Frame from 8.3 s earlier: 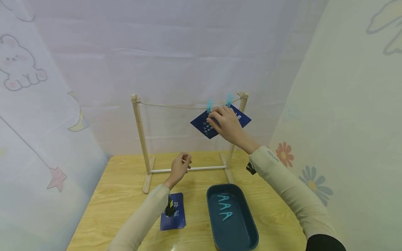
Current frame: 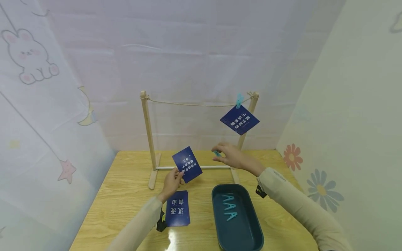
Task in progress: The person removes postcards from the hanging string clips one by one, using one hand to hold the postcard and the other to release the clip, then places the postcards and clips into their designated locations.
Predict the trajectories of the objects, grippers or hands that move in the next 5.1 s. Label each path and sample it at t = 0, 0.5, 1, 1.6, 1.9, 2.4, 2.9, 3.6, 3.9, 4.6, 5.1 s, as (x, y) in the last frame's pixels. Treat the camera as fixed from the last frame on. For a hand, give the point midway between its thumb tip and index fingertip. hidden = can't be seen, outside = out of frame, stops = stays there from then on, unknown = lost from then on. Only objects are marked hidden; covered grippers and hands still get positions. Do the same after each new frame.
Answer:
dark blue postcard with three lines of small white text: (187, 165) (183, 175) (184, 185) (183, 195) (180, 198) (179, 203) (177, 205) stops
turquoise clothespin: (217, 153) (225, 171) (225, 186) (227, 201) (228, 206) (229, 213) (232, 221) (233, 225) stops
left hand: (185, 175) (181, 184) (180, 193) (178, 203) (175, 206) (173, 210) stops
right hand: (216, 156) (221, 176) (225, 192) (229, 206) (232, 210) (236, 216) (239, 223) (240, 227) stops

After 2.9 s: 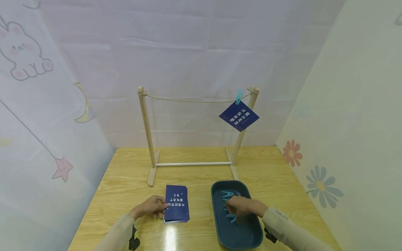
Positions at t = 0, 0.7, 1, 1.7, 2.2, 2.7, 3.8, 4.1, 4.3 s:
left hand: (170, 209) (169, 209) (169, 209) (170, 209) (169, 209) (170, 206) (194, 171) (204, 164) (211, 157)
right hand: (238, 220) (240, 224) (239, 223) (240, 224) (239, 224) (239, 221) (234, 167) (235, 153) (234, 143)

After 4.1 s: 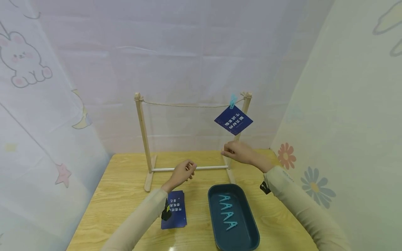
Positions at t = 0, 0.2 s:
left hand: (201, 167) (207, 160)
right hand: (230, 156) (229, 146)

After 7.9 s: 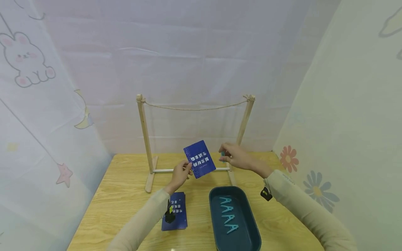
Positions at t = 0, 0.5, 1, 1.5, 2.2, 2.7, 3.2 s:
blue postcard with two lines of large white text: (200, 159) (193, 170) (185, 183) (177, 197) (174, 206) (174, 208) (174, 209)
turquoise clothespin: (223, 153) (223, 172) (226, 193) (228, 210) (230, 230) (232, 238) (232, 239)
left hand: (195, 165) (188, 175) (179, 188) (171, 201) (167, 209) stops
right hand: (223, 157) (222, 177) (226, 198) (231, 215) (236, 234) (237, 240) (237, 240)

